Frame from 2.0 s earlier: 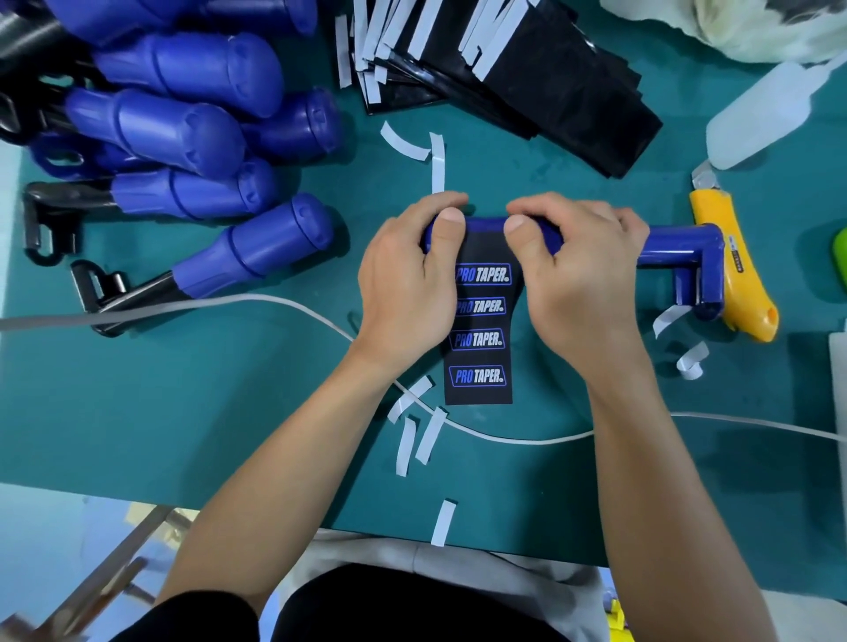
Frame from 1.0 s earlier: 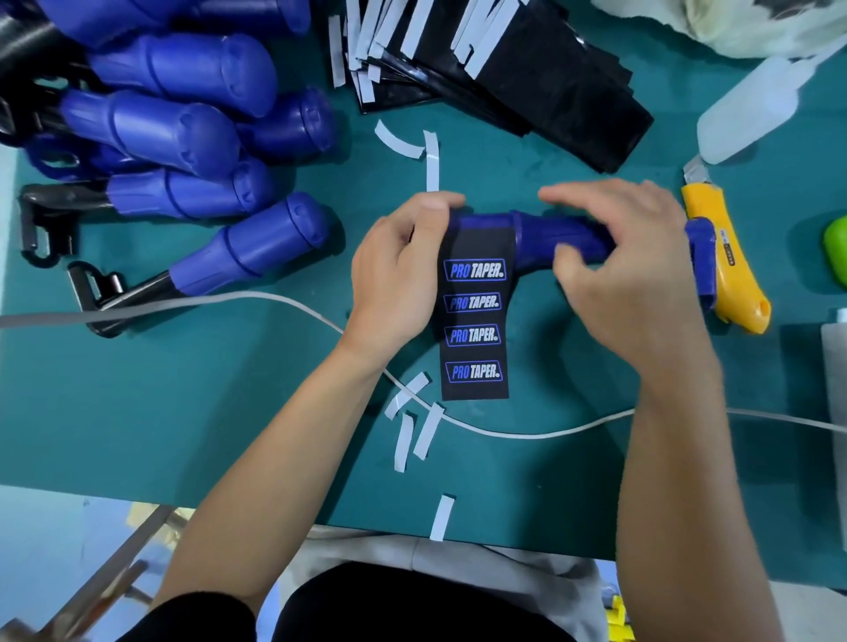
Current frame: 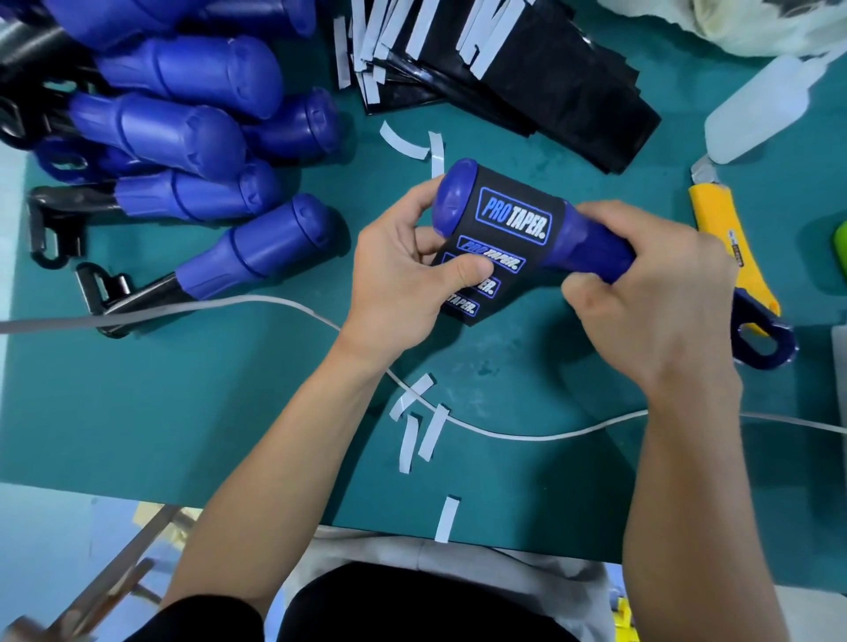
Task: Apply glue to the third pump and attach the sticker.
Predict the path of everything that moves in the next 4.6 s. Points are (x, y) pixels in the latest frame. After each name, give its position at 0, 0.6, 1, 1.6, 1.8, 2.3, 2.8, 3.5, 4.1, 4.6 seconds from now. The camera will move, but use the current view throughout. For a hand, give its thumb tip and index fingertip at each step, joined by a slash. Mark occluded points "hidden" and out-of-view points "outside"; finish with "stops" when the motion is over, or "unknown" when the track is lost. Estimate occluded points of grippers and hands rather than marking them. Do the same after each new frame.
blue plastic pump: (596, 252) (590, 265) (590, 264) (580, 273) (558, 284) (486, 293) (498, 276) (508, 268) (501, 273) (483, 287)
black ProTaper sticker: (492, 244) (501, 243) (499, 239) (501, 240) (498, 236) (432, 222) (437, 204) (444, 203) (450, 196) (455, 184)
left hand: (482, 281)/(459, 209) (490, 261)/(460, 182) (483, 263)/(447, 153) (484, 260)/(441, 161) (482, 251)/(441, 156) (439, 197)/(456, 201) (423, 186)/(414, 250) (419, 183)/(429, 237) (424, 176)/(429, 229) (423, 151)/(507, 186)
right hand: (586, 271)/(575, 217) (575, 292)/(576, 273) (557, 281)/(579, 273) (549, 300)/(580, 311) (528, 300)/(547, 324) (481, 273)/(454, 300) (493, 249)/(475, 277) (501, 243)/(494, 271) (504, 236)/(478, 277) (504, 233)/(451, 306)

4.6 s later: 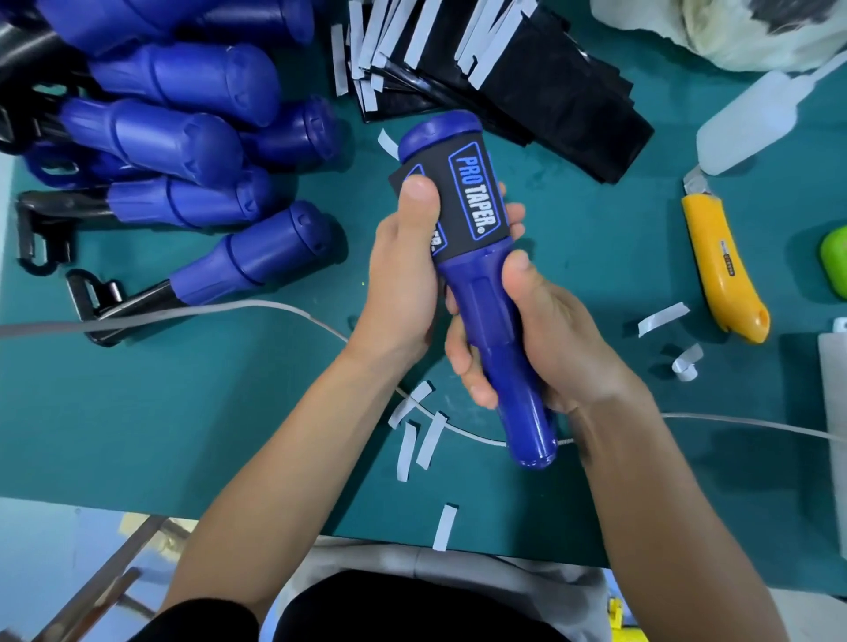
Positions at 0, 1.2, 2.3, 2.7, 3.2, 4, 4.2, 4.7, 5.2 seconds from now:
blue plastic pump: (484, 298) (467, 276) stops
black ProTaper sticker: (457, 196) (560, 270) stops
left hand: (426, 164)/(508, 198) (523, 307)/(528, 231) (550, 287)/(534, 234) (540, 285)/(532, 240) (539, 281)/(533, 236) (549, 279)/(537, 237) (546, 275)/(536, 238) (542, 272)/(534, 237) (519, 283)/(535, 231)
right hand: (505, 244)/(452, 316) (580, 298)/(582, 256) (579, 284)/(588, 294) (572, 287)/(601, 266) (592, 290)/(591, 237) (590, 284)/(593, 283) (590, 284)/(592, 283) (584, 283)/(593, 236) (582, 285)/(594, 240)

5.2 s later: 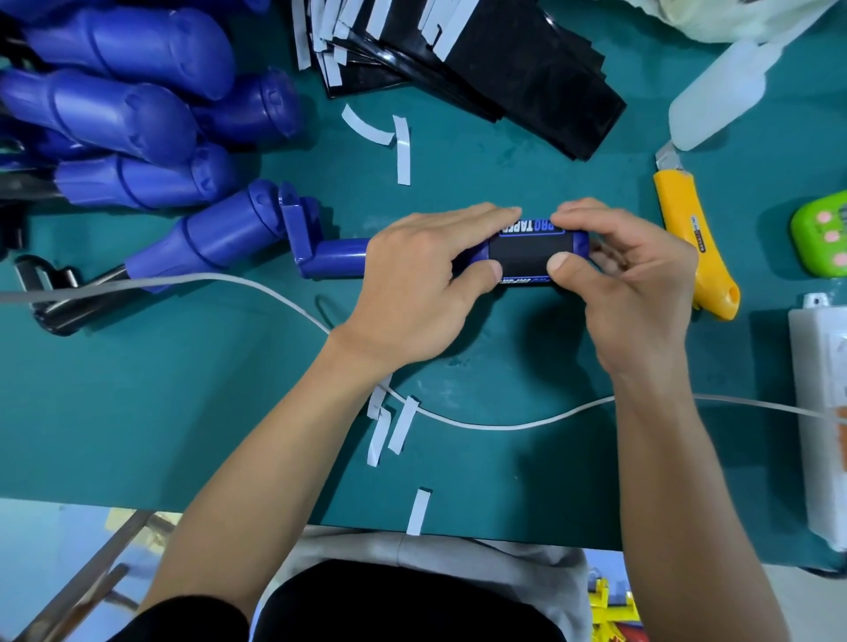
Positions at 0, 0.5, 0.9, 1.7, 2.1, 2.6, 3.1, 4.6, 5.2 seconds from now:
blue plastic pump: (441, 254) (440, 257) (442, 265) (446, 267) (445, 268) (442, 264) (440, 263) (440, 241) (440, 237)
black ProTaper sticker: (531, 250) (531, 252) (531, 257) (531, 260) (529, 265) (530, 261) (530, 259) (530, 229) (529, 225)
translucent white glue bottle: (719, 94) (719, 94) (719, 94) (719, 94) (719, 94) (719, 94) (719, 94) (700, 182) (707, 205)
left hand: (489, 262)/(504, 208) (484, 245)/(503, 206) (499, 247)/(505, 201) (498, 231)/(513, 208) (486, 222)/(505, 213) (486, 252)/(503, 216) (485, 263)/(494, 201) (507, 256)/(500, 198) (502, 254)/(498, 190)
right hand: (552, 264)/(562, 216) (551, 269)/(564, 223) (551, 272)/(565, 233) (545, 277)/(560, 244) (540, 287)/(557, 250) (546, 278)/(559, 243) (547, 271)/(560, 237) (685, 205)/(740, 152) (687, 249)/(687, 208)

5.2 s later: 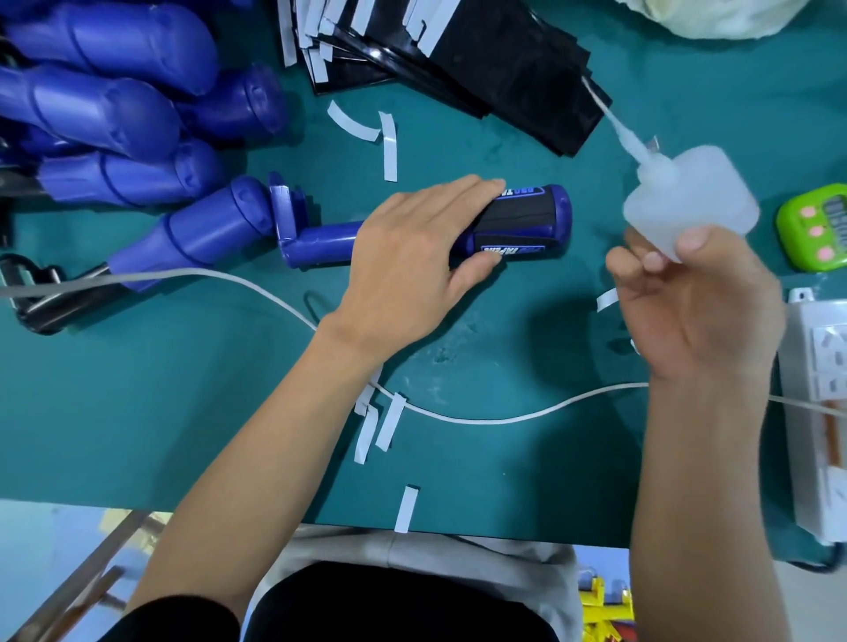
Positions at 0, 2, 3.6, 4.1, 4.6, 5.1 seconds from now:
translucent white glue bottle: (688, 199) (660, 200) hidden (648, 211) (646, 203) (651, 201)
right hand: (669, 242)/(669, 201) (587, 223)/(602, 236) unknown

